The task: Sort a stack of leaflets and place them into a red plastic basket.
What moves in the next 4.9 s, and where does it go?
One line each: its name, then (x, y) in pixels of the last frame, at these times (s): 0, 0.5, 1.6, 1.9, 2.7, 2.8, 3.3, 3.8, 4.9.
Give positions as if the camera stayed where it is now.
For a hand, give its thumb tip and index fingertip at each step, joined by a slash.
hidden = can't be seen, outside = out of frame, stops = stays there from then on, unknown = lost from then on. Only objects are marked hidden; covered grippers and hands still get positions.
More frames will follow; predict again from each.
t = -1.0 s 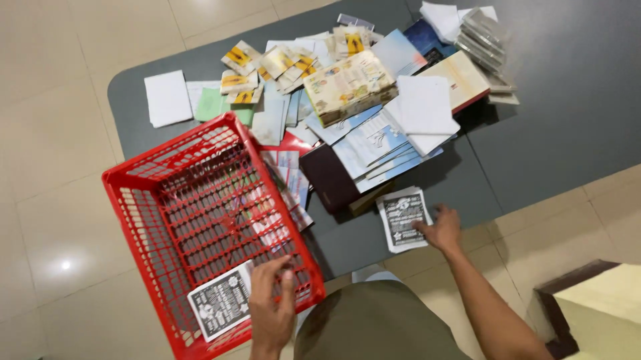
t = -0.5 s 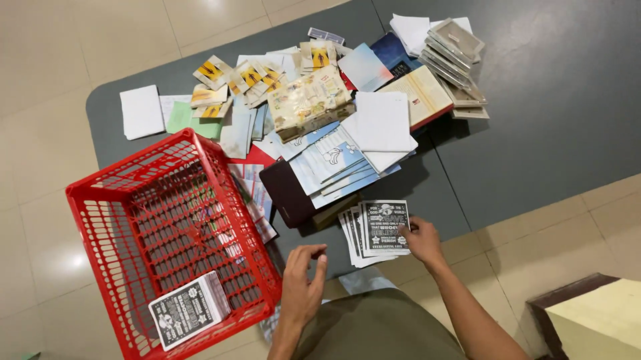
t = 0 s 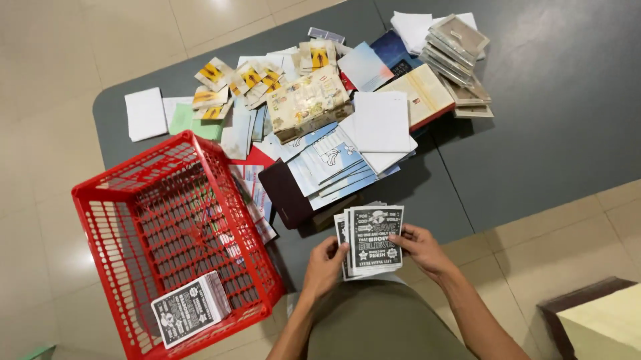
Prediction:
bunch of black-and-white leaflets: (373, 240) (370, 239) (349, 240) (352, 241) (353, 239) (356, 236) (345, 239) (348, 245) (346, 273)
left hand: (347, 247)/(347, 247) (329, 251)/(319, 237) (307, 259)/(311, 245) (333, 273)/(336, 247) (320, 247)/(326, 247) (325, 249)/(327, 250) (319, 255)/(309, 246) (322, 253)/(320, 243) (330, 264)/(307, 241)
right hand: (392, 239)/(386, 235) (398, 232)/(392, 225) (363, 224)/(359, 222) (364, 219)/(363, 217) (377, 228)/(372, 223) (379, 224)/(375, 219) (375, 225)/(375, 212) (367, 232)/(368, 220) (346, 256)/(343, 223)

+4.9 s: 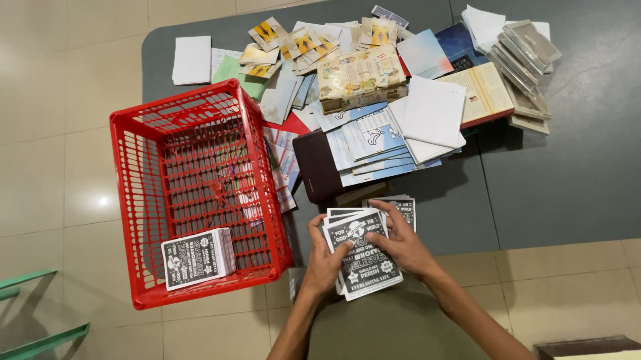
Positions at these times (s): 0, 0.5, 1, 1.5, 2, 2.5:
bunch of black-and-white leaflets: (363, 254) (359, 263) (355, 267) (355, 266) (354, 267) (330, 254)
left hand: (348, 241)/(329, 214) (345, 244)/(333, 217) (334, 242)/(325, 231) (338, 243)/(331, 228) (342, 261)/(329, 232) (321, 248)/(306, 227)
right hand: (368, 236)/(369, 204) (368, 235)/(367, 220) (353, 239)/(355, 223) (357, 234)/(355, 222) (398, 228)/(423, 210) (418, 230)/(422, 220)

